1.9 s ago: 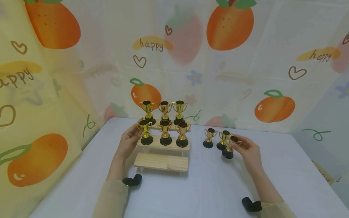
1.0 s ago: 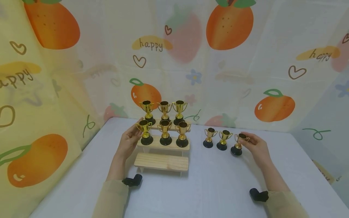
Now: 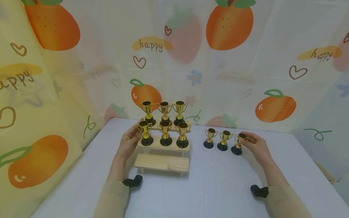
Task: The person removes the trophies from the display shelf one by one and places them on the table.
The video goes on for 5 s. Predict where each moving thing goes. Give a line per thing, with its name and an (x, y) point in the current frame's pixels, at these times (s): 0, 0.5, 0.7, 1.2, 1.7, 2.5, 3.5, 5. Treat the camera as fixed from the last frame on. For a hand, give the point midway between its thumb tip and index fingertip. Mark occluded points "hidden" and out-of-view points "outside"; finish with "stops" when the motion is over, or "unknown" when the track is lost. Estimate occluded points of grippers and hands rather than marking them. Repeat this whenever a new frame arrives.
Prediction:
right hand: (237, 136) (236, 136) (236, 136) (236, 136) (241, 130) (216, 129) (183, 126) (179, 128)

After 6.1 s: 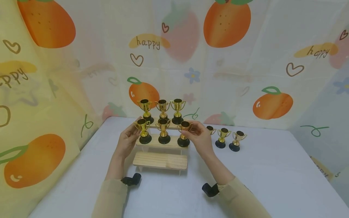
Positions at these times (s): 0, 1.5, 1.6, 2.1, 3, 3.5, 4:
small gold trophy with black base: (184, 134) (205, 137) (206, 138) (207, 140) (208, 145) stops
right hand: (181, 127) (202, 131) (203, 132) (205, 134) (205, 138) stops

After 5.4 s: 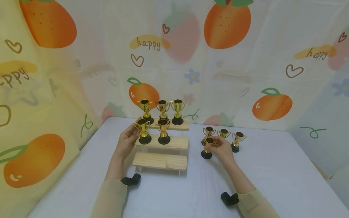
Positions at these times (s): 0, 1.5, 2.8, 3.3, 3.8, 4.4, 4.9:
right hand: (204, 142) (206, 130) (178, 127) (167, 123) (162, 123) stops

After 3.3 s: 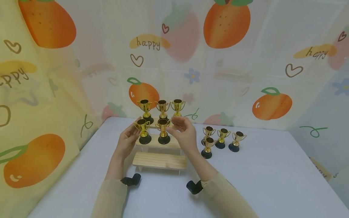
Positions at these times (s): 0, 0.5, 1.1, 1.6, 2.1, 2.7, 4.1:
small gold trophy with black base: (164, 131) (164, 131) (164, 131) (164, 131) (165, 132) (171, 133) (196, 133)
right hand: (167, 122) (162, 123) (161, 123) (161, 124) (161, 125) (169, 126) (195, 127)

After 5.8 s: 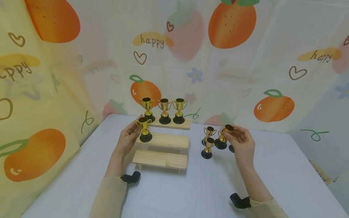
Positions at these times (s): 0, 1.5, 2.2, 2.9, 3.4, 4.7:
small gold trophy with black base: (224, 137) (227, 145) (225, 147) (224, 149) stops
right hand: (225, 130) (227, 136) (225, 139) (223, 140) stops

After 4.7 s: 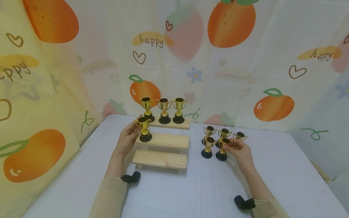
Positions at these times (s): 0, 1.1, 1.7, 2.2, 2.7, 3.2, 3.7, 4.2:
right hand: (222, 142) (222, 143) (223, 139) (225, 133) (225, 129) (216, 126) (194, 125) (170, 128)

